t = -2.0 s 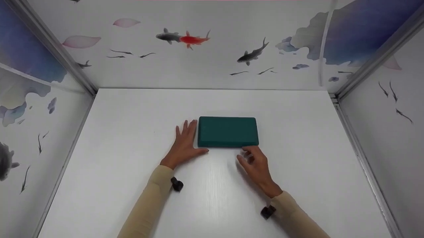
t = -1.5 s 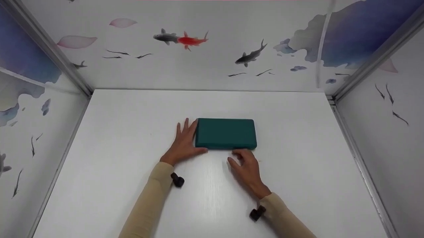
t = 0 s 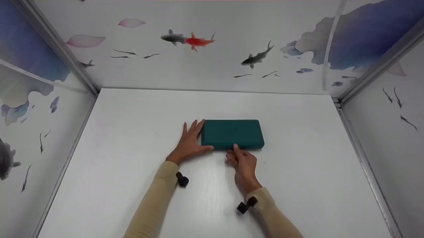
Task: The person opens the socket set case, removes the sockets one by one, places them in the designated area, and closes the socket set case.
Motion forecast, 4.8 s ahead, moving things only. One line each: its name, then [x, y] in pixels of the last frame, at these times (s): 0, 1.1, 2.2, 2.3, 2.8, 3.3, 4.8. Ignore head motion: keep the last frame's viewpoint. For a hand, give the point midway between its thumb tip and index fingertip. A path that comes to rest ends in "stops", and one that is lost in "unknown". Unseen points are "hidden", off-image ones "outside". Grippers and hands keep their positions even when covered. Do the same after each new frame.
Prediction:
left hand: [212, 133] [212, 135] [210, 129] [210, 129] [210, 126] [209, 126] [212, 142]
right hand: [236, 147] [235, 152] [268, 139] [274, 136] [272, 132] [266, 129] [263, 121]

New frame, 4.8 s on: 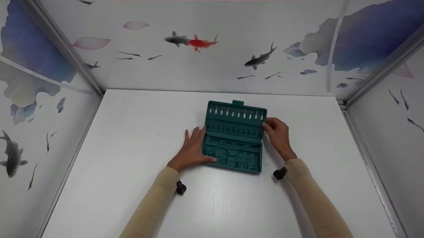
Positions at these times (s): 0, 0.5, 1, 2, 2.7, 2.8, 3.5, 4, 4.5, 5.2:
small silver bit socket: [262, 118] [262, 118] [262, 118] [257, 120] [257, 121] [257, 121] [258, 120] [259, 120] [264, 119] [277, 134]
right hand: [266, 122] [263, 125] [263, 124] [260, 121] [259, 121] [260, 120] [261, 120] [262, 121] [265, 120] [278, 136]

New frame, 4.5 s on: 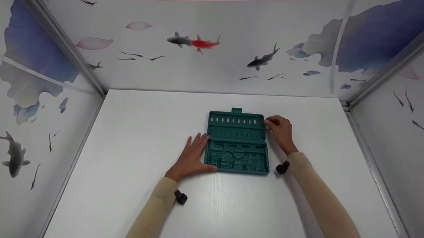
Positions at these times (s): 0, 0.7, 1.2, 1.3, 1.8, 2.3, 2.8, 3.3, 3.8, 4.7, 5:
small silver bit socket: [266, 120] [279, 136] [278, 136] [278, 136] hidden hidden hidden hidden [267, 136] stops
small silver bit socket: [255, 122] [255, 122] [255, 122] [255, 122] [255, 122] [255, 122] [255, 121] [256, 121] [263, 112] [270, 134] [270, 135]
right hand: [267, 121] [281, 138] [280, 138] [280, 137] [263, 125] [257, 122] [258, 122] [259, 122] [263, 115] [273, 136] [273, 138]

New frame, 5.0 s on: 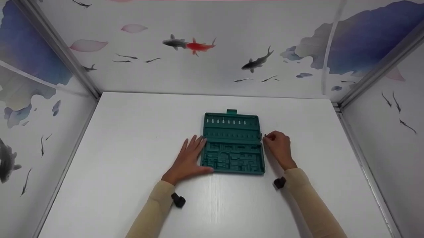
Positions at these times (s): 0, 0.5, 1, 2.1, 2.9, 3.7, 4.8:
right hand: [268, 139] [265, 137] [264, 136] [269, 138] [254, 126] [246, 124] [247, 122]

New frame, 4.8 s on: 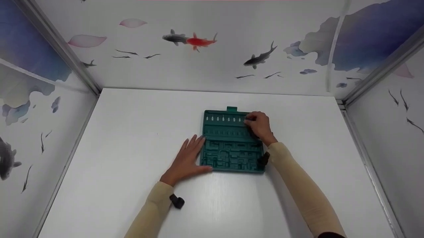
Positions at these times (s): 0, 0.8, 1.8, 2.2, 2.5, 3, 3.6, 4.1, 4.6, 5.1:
small silver bit socket: [246, 120] [277, 127] [276, 135] stops
right hand: [249, 120] [277, 129] [279, 136] [275, 130] [260, 129] [246, 124] [244, 121] stops

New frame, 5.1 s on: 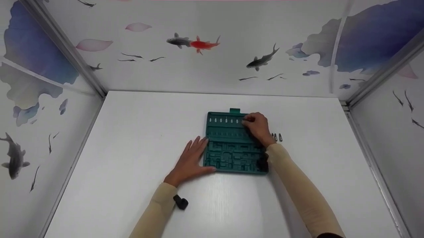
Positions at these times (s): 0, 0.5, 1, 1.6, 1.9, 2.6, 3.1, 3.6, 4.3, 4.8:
small silver bit socket: [243, 120] [259, 117] [280, 128] [283, 137] stops
right hand: [247, 121] [260, 119] [280, 131] [286, 139] [285, 139] [265, 134] [249, 130] [242, 124] stops

